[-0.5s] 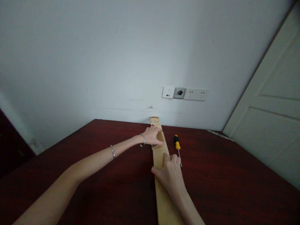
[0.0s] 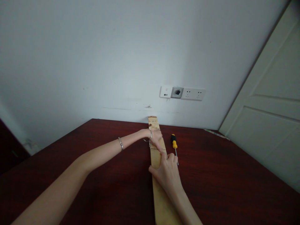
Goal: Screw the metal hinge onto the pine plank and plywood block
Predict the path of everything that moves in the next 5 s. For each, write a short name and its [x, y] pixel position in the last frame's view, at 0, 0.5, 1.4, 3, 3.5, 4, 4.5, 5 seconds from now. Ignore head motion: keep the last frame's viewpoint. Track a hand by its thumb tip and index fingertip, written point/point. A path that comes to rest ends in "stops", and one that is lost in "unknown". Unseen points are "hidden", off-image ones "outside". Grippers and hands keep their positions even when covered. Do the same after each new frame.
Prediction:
long pine plank with metal hinge: [158, 158] [159, 158] [159, 158] [205, 156] [227, 166] [232, 167] [232, 167] [235, 170]
small hinged plywood block: [155, 144] [155, 145] [143, 143] [184, 149] [204, 159] [208, 159] stops
left hand: [164, 147]/[159, 140] [163, 150]/[160, 142] [139, 150]/[144, 132] unknown
right hand: [155, 165]/[161, 154] [155, 166]/[162, 155] [155, 164]/[162, 154] [209, 175]/[213, 162] [238, 187]/[239, 175] [242, 184]/[241, 174] [243, 184]/[242, 175] [243, 186]/[243, 175]

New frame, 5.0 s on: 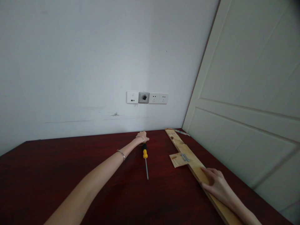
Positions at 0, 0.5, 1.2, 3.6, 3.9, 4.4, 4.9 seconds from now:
long pine plank with metal hinge: [196, 165] [197, 167] [198, 167] [189, 158] stops
yellow and black screwdriver: [145, 154] [145, 154] [146, 154] hidden hidden [181, 140] [181, 140]
left hand: [149, 140]/[147, 140] [145, 141]/[141, 144] [149, 146]/[145, 150] [125, 141]/[125, 145] [116, 143]/[114, 141] [109, 152]/[101, 147] [112, 155]/[106, 150]
right hand: [202, 180]/[201, 169] [202, 180]/[202, 170] [197, 168]/[197, 159] unknown

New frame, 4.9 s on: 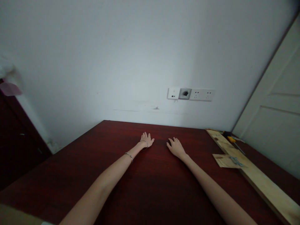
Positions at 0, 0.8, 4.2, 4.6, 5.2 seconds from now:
long pine plank with metal hinge: [245, 164] [245, 164] [186, 162] [167, 163] [167, 164]
small hinged plywood block: [225, 161] [225, 161] [167, 148] [151, 152] [151, 151]
right hand: [167, 143]/[170, 139] [169, 143]/[170, 139] [192, 188]/[197, 169] [168, 187]/[176, 172] [169, 189]/[178, 174]

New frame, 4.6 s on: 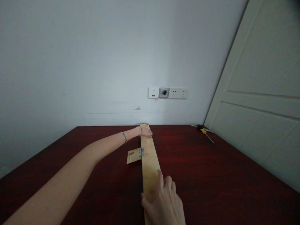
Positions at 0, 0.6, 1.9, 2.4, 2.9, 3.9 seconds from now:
yellow and black screwdriver: [204, 132] [204, 132] [204, 130] hidden hidden [148, 127]
left hand: [145, 134]/[151, 135] [143, 136]/[151, 138] [122, 126]/[121, 127] [119, 128]/[119, 129] [128, 135]/[128, 134] [133, 168]/[137, 145]
right hand: [151, 192]/[158, 174] [152, 194]/[160, 175] [201, 128]/[203, 129] unknown

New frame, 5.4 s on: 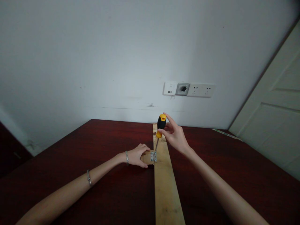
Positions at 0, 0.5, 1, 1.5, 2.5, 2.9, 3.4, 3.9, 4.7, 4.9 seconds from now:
right hand: [159, 129]/[164, 113] [159, 130]/[163, 114] [159, 130]/[164, 113] [161, 130]/[165, 112] [156, 130]/[160, 113] [156, 129]/[160, 113] [159, 129]/[158, 113] [160, 128]/[154, 113] [157, 124]/[155, 114] [158, 124]/[156, 111]

